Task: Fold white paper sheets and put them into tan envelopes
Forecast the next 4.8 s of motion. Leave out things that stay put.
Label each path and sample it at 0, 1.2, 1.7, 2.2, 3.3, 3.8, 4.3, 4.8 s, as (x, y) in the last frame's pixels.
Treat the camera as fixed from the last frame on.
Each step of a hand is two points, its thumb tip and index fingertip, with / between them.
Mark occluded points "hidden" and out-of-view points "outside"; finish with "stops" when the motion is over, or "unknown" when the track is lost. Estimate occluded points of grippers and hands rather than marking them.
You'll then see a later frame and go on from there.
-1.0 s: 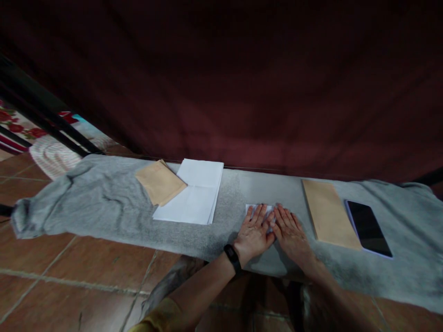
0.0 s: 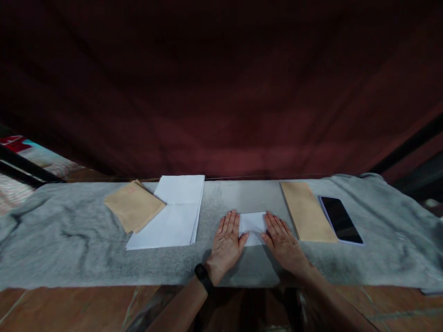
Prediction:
left hand: (247, 235)/(240, 215) (247, 236)/(238, 216) (267, 229)/(267, 216) (258, 222)/(262, 211) (260, 243)/(264, 234) (258, 244)/(255, 221) (261, 247)/(256, 224) (263, 249)/(259, 226)
right hand: (264, 236)/(266, 217) (271, 257)/(269, 234) (268, 256)/(267, 235) (271, 256)/(267, 238) (268, 234)/(261, 222) (261, 244)/(262, 224) (267, 256)/(264, 234) (267, 244)/(262, 225)

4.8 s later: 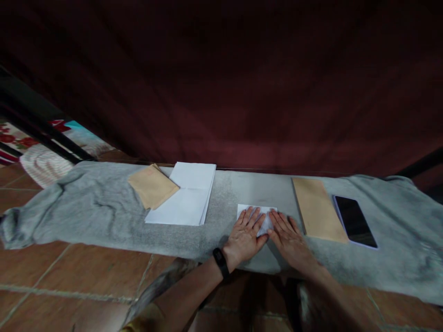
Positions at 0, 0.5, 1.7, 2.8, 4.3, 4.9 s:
left hand: (268, 238)/(266, 217) (268, 238)/(265, 217) (258, 229)/(253, 208) (275, 228)/(278, 214) (253, 220)/(250, 204) (257, 229)/(249, 206)
right hand: (272, 234)/(268, 216) (271, 227)/(270, 209) (274, 249)/(272, 228) (275, 255)/(273, 235) (266, 234)/(265, 214) (272, 228)/(271, 210)

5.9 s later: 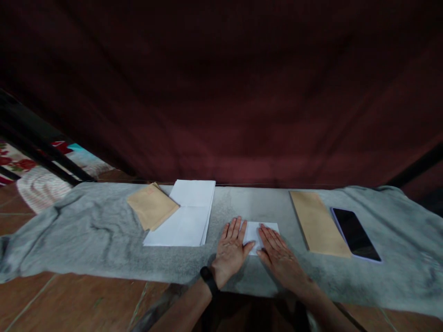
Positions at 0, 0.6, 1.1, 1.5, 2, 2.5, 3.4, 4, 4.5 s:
small folded white paper: (260, 239) (258, 237) (258, 237) (259, 237) (259, 238) (260, 238) (260, 238) (259, 237) (273, 216)
left hand: (253, 244)/(246, 223) (252, 242)/(246, 223) (251, 242)/(246, 223) (278, 250)/(276, 231) (279, 247)/(279, 229) (281, 258)/(279, 235) (254, 249)/(256, 232) (250, 255)/(257, 252) (248, 223)/(238, 210)
right hand: (260, 252)/(261, 231) (268, 256)/(270, 233) (270, 274)/(270, 246) (268, 275)/(269, 250) (270, 279)/(270, 258) (279, 280)/(271, 258) (288, 271)/(275, 254) (270, 259)/(264, 242) (281, 229)/(275, 227)

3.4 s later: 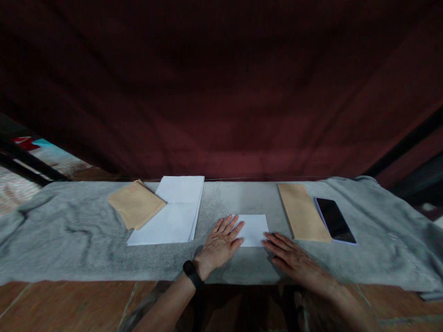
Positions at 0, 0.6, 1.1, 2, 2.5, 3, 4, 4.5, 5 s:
small folded white paper: (248, 231) (247, 229) (260, 208) (251, 229) stops
left hand: (242, 242)/(244, 225) (238, 247)/(245, 243) (235, 216)/(226, 204) (231, 225)/(238, 214) (251, 239)/(244, 220) (241, 237)/(241, 218) (244, 251)/(238, 226) (247, 267)/(238, 237) (257, 273)/(241, 242)
right hand: (274, 259)/(263, 244) (257, 250)/(252, 234) (267, 220)/(261, 218) (270, 231)/(266, 217) (270, 229)/(264, 220) (249, 238)/(247, 221) (252, 238)/(255, 220) stops

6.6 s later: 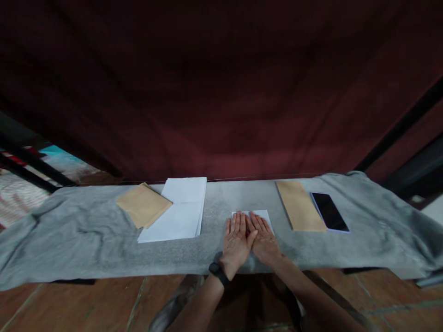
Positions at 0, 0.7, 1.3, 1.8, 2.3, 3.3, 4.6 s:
left hand: (255, 232)/(246, 216) (248, 240)/(245, 222) (236, 215)/(237, 210) (232, 216)/(235, 209) (248, 230)/(240, 214) (243, 234)/(235, 216) (245, 239)/(234, 219)
right hand: (253, 233)/(247, 218) (267, 227)/(264, 214) (267, 222)/(262, 223) (263, 225)/(263, 216) (263, 223)/(261, 215) (252, 233)/(253, 216) (247, 239)/(246, 220)

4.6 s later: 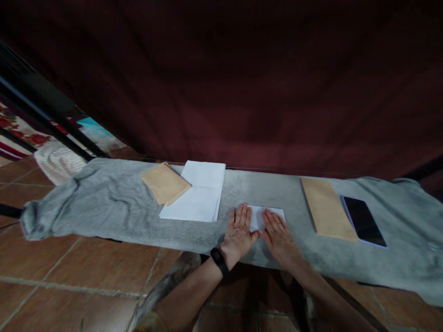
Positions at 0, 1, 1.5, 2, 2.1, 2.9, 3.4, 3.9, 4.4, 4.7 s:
left hand: (261, 232)/(251, 211) (256, 232)/(248, 211) (269, 236)/(261, 214) (267, 234)/(258, 213) (267, 235)/(259, 213) (262, 232)/(259, 213) (255, 227)/(251, 209) stops
right hand: (263, 232)/(264, 214) (264, 233)/(268, 214) (270, 233)/(268, 215) (273, 231)/(275, 214) (274, 231)/(277, 213) (264, 233)/(265, 215) (268, 230)/(273, 212) stops

